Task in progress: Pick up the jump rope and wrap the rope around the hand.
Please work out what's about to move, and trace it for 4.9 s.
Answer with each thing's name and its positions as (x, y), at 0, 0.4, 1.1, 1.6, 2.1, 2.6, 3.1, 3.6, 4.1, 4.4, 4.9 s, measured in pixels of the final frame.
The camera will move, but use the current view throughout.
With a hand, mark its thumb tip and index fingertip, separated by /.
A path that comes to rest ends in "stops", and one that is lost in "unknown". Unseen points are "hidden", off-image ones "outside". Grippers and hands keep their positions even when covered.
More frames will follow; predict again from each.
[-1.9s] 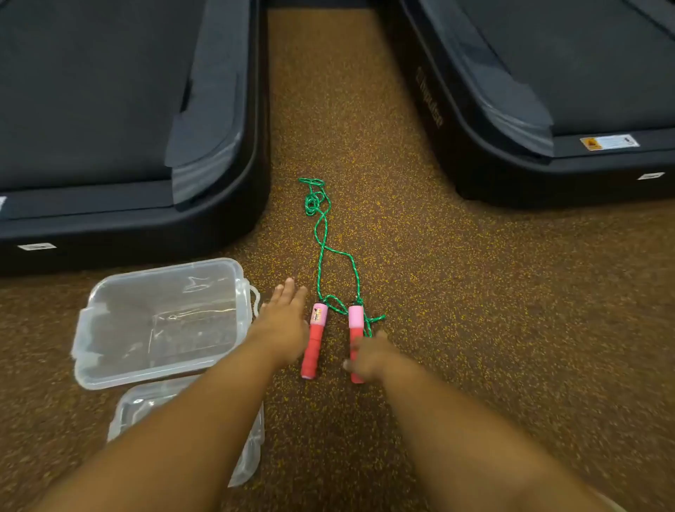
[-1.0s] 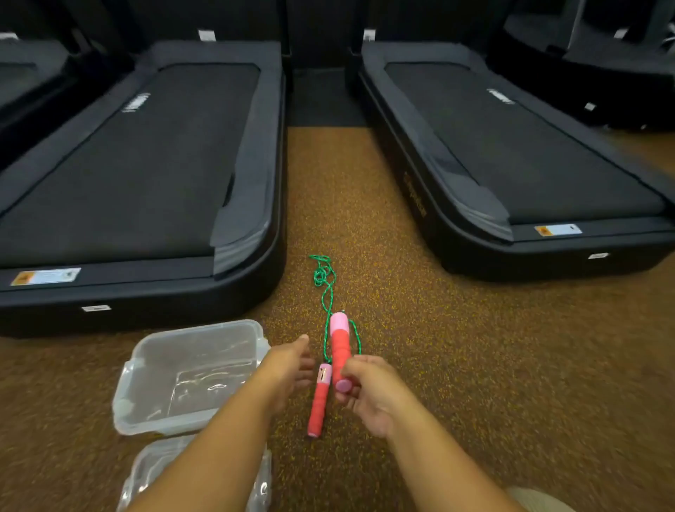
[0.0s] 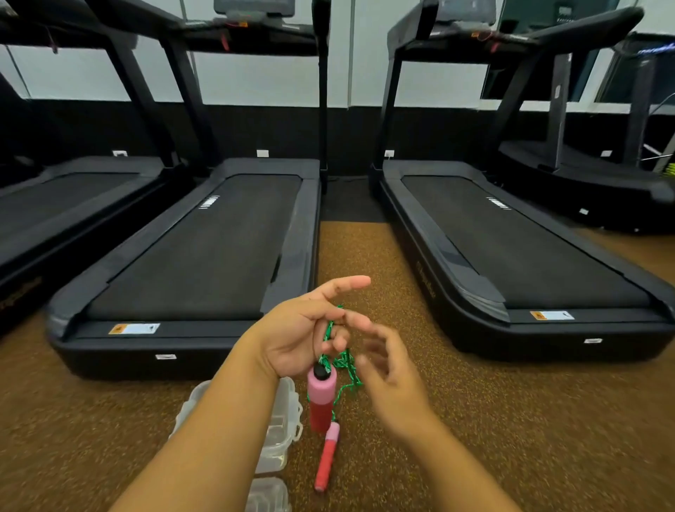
green jump rope with pink and red handles: (322, 384) (330, 376) (314, 379) (311, 384) (321, 350) (322, 354) (320, 370) (323, 373) (333, 357) (326, 352) (320, 361)
left hand: (346, 318)/(373, 288) (350, 299)/(378, 268) (342, 306)/(363, 258) (332, 274)/(362, 234) (340, 267)/(331, 196) (329, 323)/(338, 222) (318, 259)/(333, 220) (322, 248)/(346, 211) (354, 304)/(343, 197) (334, 313)/(335, 207) (321, 329)/(341, 235)
right hand: (356, 358)/(355, 331) (341, 335)/(325, 331) (321, 346)/(328, 331) (352, 274)/(347, 274) (342, 309)/(320, 294) (339, 336)/(332, 323) (325, 321)/(336, 311) (361, 251)/(355, 249) (349, 322)/(326, 307) (341, 336)/(330, 322) (345, 330)/(350, 324)

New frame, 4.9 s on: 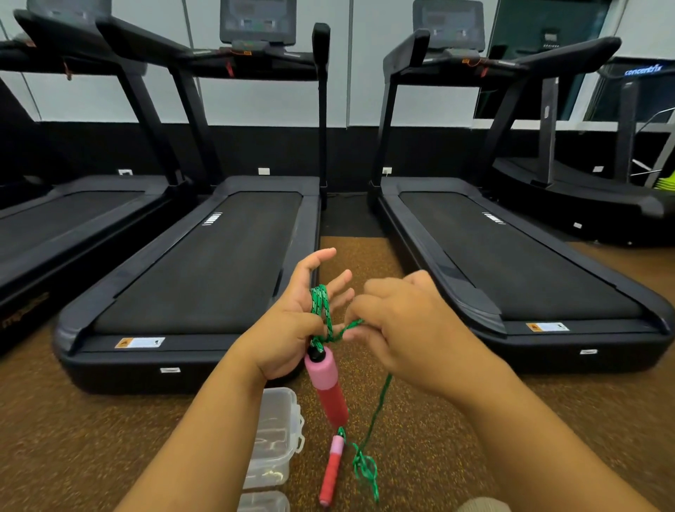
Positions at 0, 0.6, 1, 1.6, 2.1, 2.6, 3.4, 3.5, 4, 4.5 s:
green jump rope with pink and red handles: (322, 365) (324, 376) (327, 361) (309, 345) (307, 354) (317, 367) (325, 351) (326, 347) (293, 321) (304, 342)
left hand: (323, 336)/(341, 251) (341, 330)/(359, 236) (339, 271)/(339, 214) (288, 245)/(291, 206) (295, 253)/(293, 215) (318, 261)/(325, 217) (350, 289)/(322, 199) (351, 281)/(324, 194) (300, 241)/(272, 180) (299, 237)/(298, 198)
right hand: (345, 335)/(349, 329) (358, 265)/(349, 267) (359, 294)/(338, 289) (341, 350)/(318, 322) (332, 336)/(334, 332) (351, 262)/(351, 260) (346, 285)/(338, 273) (348, 288)/(346, 273) (328, 341)/(319, 326) (331, 336)/(339, 328)

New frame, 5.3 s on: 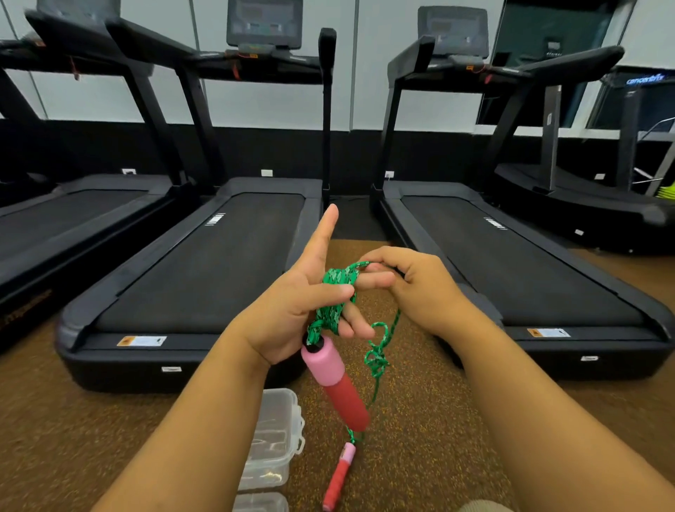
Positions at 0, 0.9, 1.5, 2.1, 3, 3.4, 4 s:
green jump rope with pink and red handles: (322, 359) (312, 330) (320, 327) (317, 335) (326, 370) (326, 355) (297, 305)
left hand: (357, 290)/(343, 203) (345, 251)/(317, 156) (348, 268)/(304, 172) (338, 264)/(303, 183) (350, 257)/(355, 214) (358, 269)/(357, 198) (287, 209)/(271, 151)
right hand: (372, 269)/(354, 267) (377, 310)/(369, 326) (355, 299)/(350, 266) (334, 334)/(314, 300) (348, 272)/(352, 269) (369, 267)/(373, 285) (401, 308)/(374, 342)

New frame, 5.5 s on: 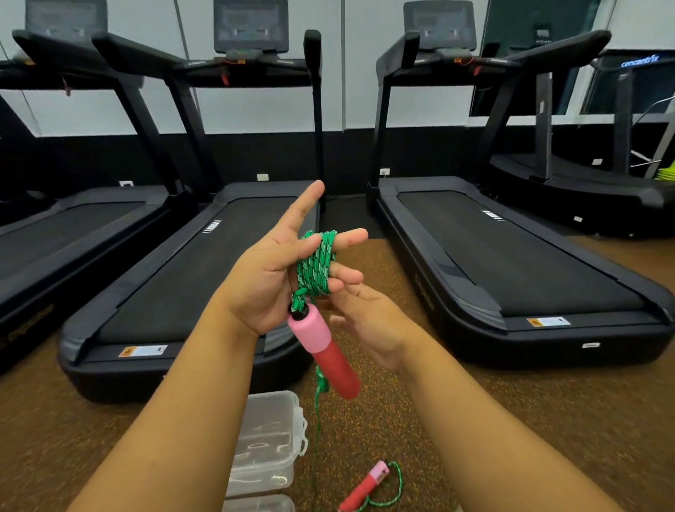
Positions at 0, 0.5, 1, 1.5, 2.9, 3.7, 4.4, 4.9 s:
green jump rope with pink and red handles: (309, 327) (299, 327) (305, 352) (303, 359) (289, 303) (302, 334) (312, 376) (317, 352)
left hand: (323, 238)/(327, 181) (300, 232)/(308, 189) (315, 243)/(334, 207) (310, 232)/(341, 202) (279, 220)/(249, 137) (318, 246)/(301, 171) (318, 253)/(336, 216) (301, 226)/(316, 181)
right hand: (324, 280)/(307, 266) (320, 331)/(319, 324) (325, 279)/(337, 271) (354, 248)/(342, 259) (359, 358)/(366, 352) (312, 315)/(318, 326) (347, 264)/(349, 261) (351, 293)/(332, 296)

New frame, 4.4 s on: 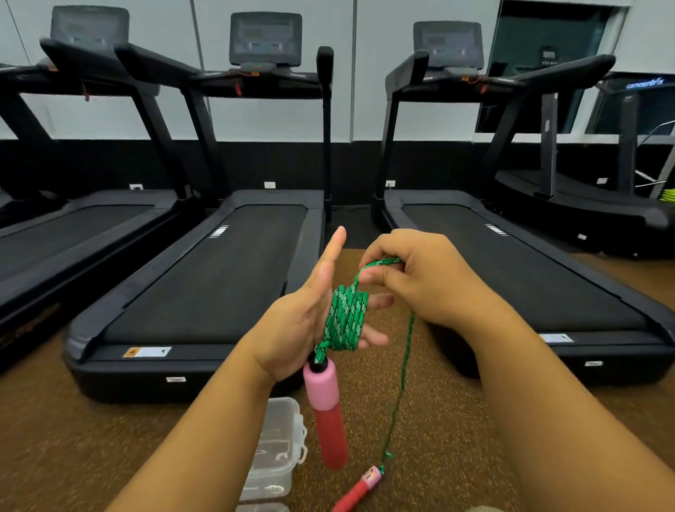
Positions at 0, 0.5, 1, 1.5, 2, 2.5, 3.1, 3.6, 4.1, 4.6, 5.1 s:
green jump rope with pink and red handles: (321, 378) (326, 355) (314, 342) (310, 365) (316, 368) (324, 347) (312, 325) (317, 340) (323, 373) (325, 341) (326, 328)
left hand: (331, 260)/(348, 226) (317, 235)/(332, 193) (297, 228)/(304, 190) (338, 277)/(333, 230) (344, 279)/(344, 223) (349, 260)/(335, 185) (327, 239)/(291, 173) (312, 237)/(315, 199) (339, 255)/(354, 222) (362, 273)/(323, 174) (353, 269)/(326, 178)
right hand: (358, 272)/(359, 269) (359, 301)/(341, 303) (330, 334)/(327, 334) (331, 335)/(347, 327) (356, 268)/(353, 266) (359, 279)/(345, 267) (337, 343)/(320, 305) (332, 315)/(342, 320) (359, 255)/(357, 250) (351, 294)/(337, 293) (345, 313)/(334, 290)

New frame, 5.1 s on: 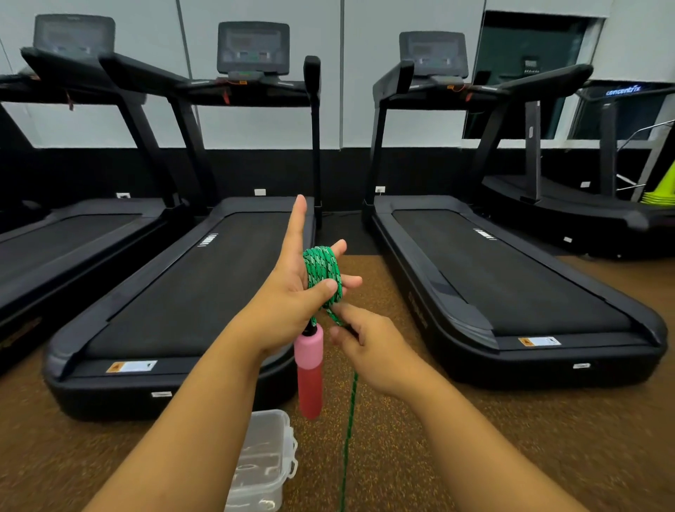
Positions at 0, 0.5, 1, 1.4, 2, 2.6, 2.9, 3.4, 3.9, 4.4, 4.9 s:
green jump rope with pink and red handles: (309, 342) (305, 348) (314, 341) (304, 356) (312, 331) (314, 349) (310, 353) (308, 358) (321, 361) (321, 338) (328, 338)
left hand: (336, 282)/(306, 191) (334, 284)/(310, 196) (324, 246)/(331, 214) (311, 238)/(342, 207) (350, 266)/(307, 164) (306, 239)/(311, 199) (327, 262)/(351, 262) (323, 259)/(344, 224) (360, 319)/(350, 211) (329, 267)/(280, 183) (332, 280)/(291, 190)
right hand: (329, 326)/(318, 302) (323, 349)/(328, 354) (334, 294)/(343, 293) (349, 256)/(343, 256) (338, 319)/(319, 294) (319, 330)/(327, 332) (335, 308)/(346, 303) (346, 288)/(347, 284) (360, 285)/(348, 278) (339, 331)/(329, 285) (347, 325)/(339, 299)

